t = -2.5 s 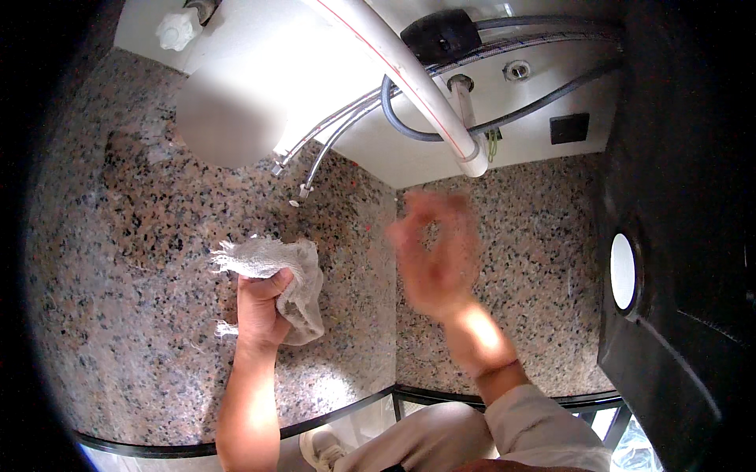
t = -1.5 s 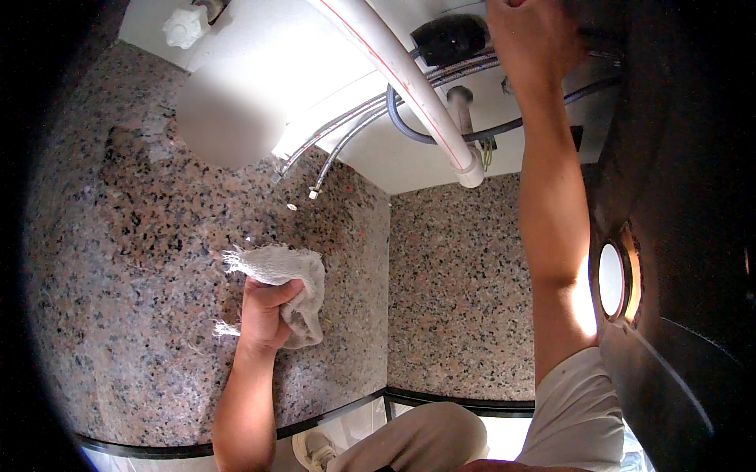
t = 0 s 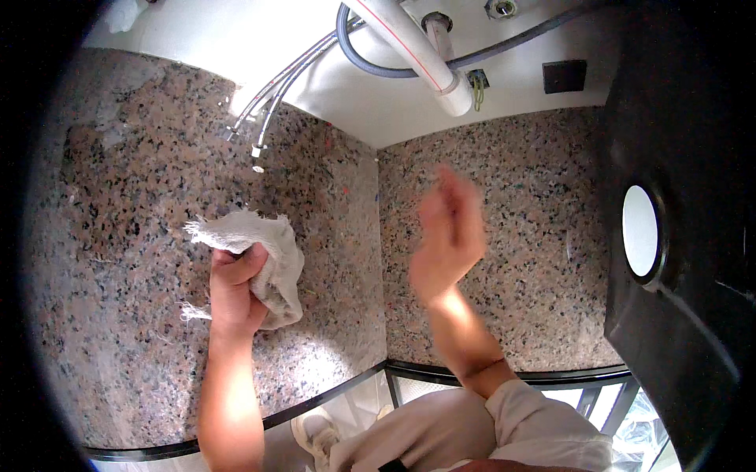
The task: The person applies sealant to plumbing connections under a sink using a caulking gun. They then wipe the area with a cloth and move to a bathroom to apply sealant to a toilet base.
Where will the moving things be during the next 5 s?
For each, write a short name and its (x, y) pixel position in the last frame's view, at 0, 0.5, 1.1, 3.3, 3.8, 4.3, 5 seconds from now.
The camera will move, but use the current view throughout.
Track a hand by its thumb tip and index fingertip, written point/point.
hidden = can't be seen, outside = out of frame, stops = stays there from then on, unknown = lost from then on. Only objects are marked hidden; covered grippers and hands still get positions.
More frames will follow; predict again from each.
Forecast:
white frayed cloth: (265, 250) (269, 253) (272, 251) (275, 250) (270, 251) (266, 238) (246, 249)
left hand: (263, 247)/(259, 220) (270, 254)/(266, 228) (273, 258)/(269, 228) (279, 263)/(278, 232) (254, 256)/(271, 225) (244, 225)/(273, 215) (222, 226)/(236, 215)
right hand: (427, 198)/(438, 176) (490, 50)/(517, 25) (475, 36)/(511, 9) (468, 45)/(489, 13) (362, 307)/(354, 247) (279, 277)/(282, 219) (351, 271)/(343, 233)

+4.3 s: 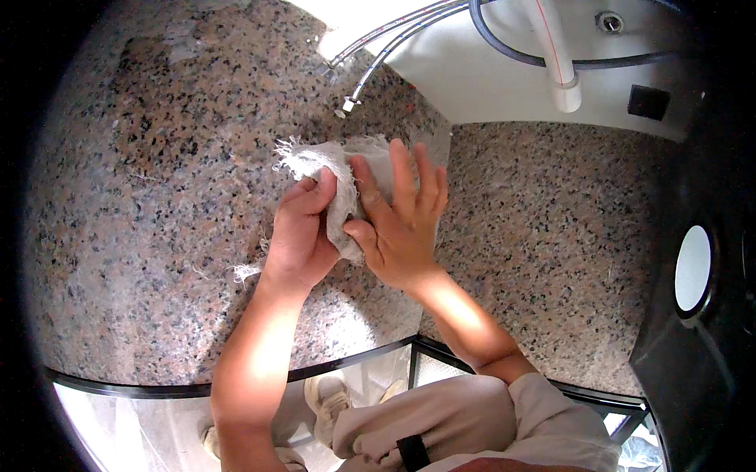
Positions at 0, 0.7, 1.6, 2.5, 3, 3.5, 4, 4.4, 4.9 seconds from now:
white frayed cloth: (339, 183) (311, 191) (341, 201) (345, 200) (343, 201) (350, 200) stops
left hand: (316, 165)/(349, 161) (289, 162)/(306, 154) (323, 176)/(340, 165) (327, 180)/(344, 167) (326, 180)/(339, 164) (331, 179)/(347, 164) (316, 174)/(348, 162) (338, 200)/(364, 156) (358, 208)/(361, 159)
right hand: (345, 226)/(360, 166) (422, 235)/(420, 195) (591, 27)/(658, 81) (584, 20)/(650, 73) (589, 30)/(647, 74) (612, 53)/(650, 84) (424, 214)/(459, 159) (381, 183)/(408, 145) (373, 197)/(418, 153)

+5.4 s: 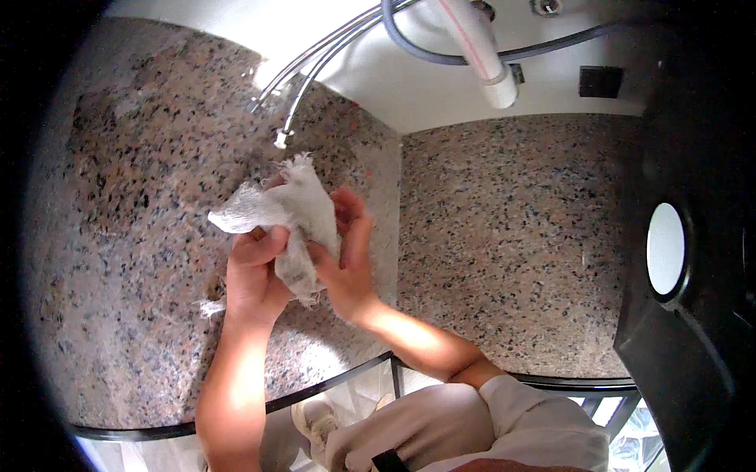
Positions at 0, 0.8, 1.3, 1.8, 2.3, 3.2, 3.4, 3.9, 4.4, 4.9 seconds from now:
left hand: (286, 235)/(293, 188) (291, 241)/(282, 191) (291, 241)/(285, 189) (292, 242)/(283, 191) (291, 243)/(283, 191) (293, 245)/(283, 192) (293, 245)/(282, 193) (294, 246)/(286, 193) (294, 248)/(286, 194) (293, 241)/(284, 198)
right hand: (309, 246)/(346, 189) (494, 123)/(532, 122) (531, 27)/(589, 40) (546, 30)/(614, 39) (535, 6)/(623, 14) (547, 7)/(627, 24) (547, 9)/(623, 24) (554, 21)/(615, 35) (549, 26)/(611, 36) (533, 123)/(576, 116)

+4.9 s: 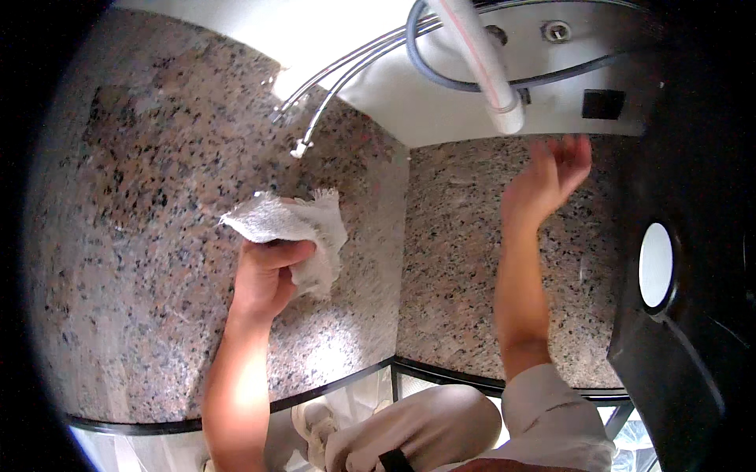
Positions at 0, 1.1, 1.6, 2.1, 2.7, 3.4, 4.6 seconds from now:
white frayed cloth: (301, 231) (311, 227) (311, 229) (296, 237) (286, 233) (293, 232) (305, 235)
left hand: (310, 246)/(303, 205) (292, 222)/(311, 209) (287, 221)/(304, 206) (277, 235)/(291, 208) (270, 236)/(278, 198) (281, 222)/(292, 206) (288, 226)/(302, 210)
right hand: (538, 144)/(579, 138) (332, 233)/(370, 189) (322, 250)/(361, 206) (311, 284)/(336, 225) (535, 143)/(558, 150) (535, 40)/(594, 63) (591, 92)/(610, 98)

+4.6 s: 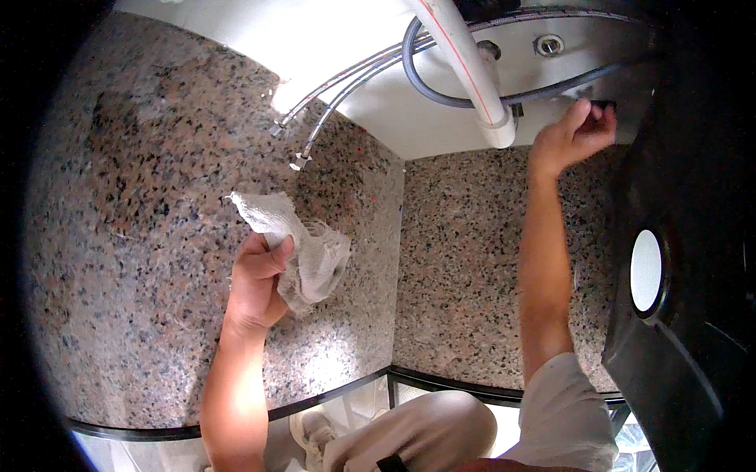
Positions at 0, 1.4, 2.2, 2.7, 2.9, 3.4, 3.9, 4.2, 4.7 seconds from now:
white frayed cloth: (300, 248) (292, 250) (284, 248) (287, 251) (289, 251) (291, 252) (294, 250) (297, 250) (304, 246)
left hand: (284, 240)/(297, 223) (265, 242)/(282, 222) (266, 235)/(277, 213) (270, 236)/(281, 213) (271, 235)/(282, 219) (274, 236)/(285, 219) (278, 237)/(293, 223) (283, 239)/(295, 219) (287, 233)/(301, 217)
right hand: (579, 103)/(598, 108) (309, 287)/(333, 231) (575, 58)/(611, 77) (562, 55)/(625, 75) (558, 57)/(626, 77) (554, 62)/(624, 73) (547, 65)/(620, 74) (539, 63)/(617, 70) (486, 199)/(532, 182)

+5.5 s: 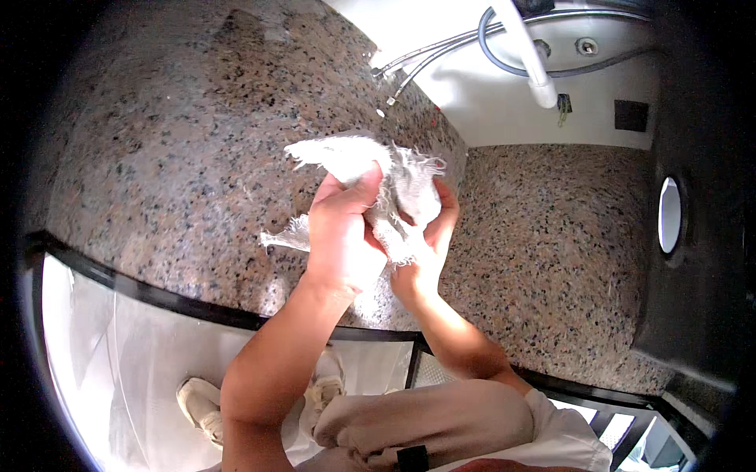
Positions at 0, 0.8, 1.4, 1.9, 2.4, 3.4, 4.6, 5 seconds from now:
white frayed cloth: (380, 189) (75, 256) hidden hidden hidden hidden hidden hidden
left hand: (363, 164)/(376, 157) (54, 267)/(73, 217) unknown
right hand: (402, 217)/(432, 182) (212, 294)/(182, 252) unknown

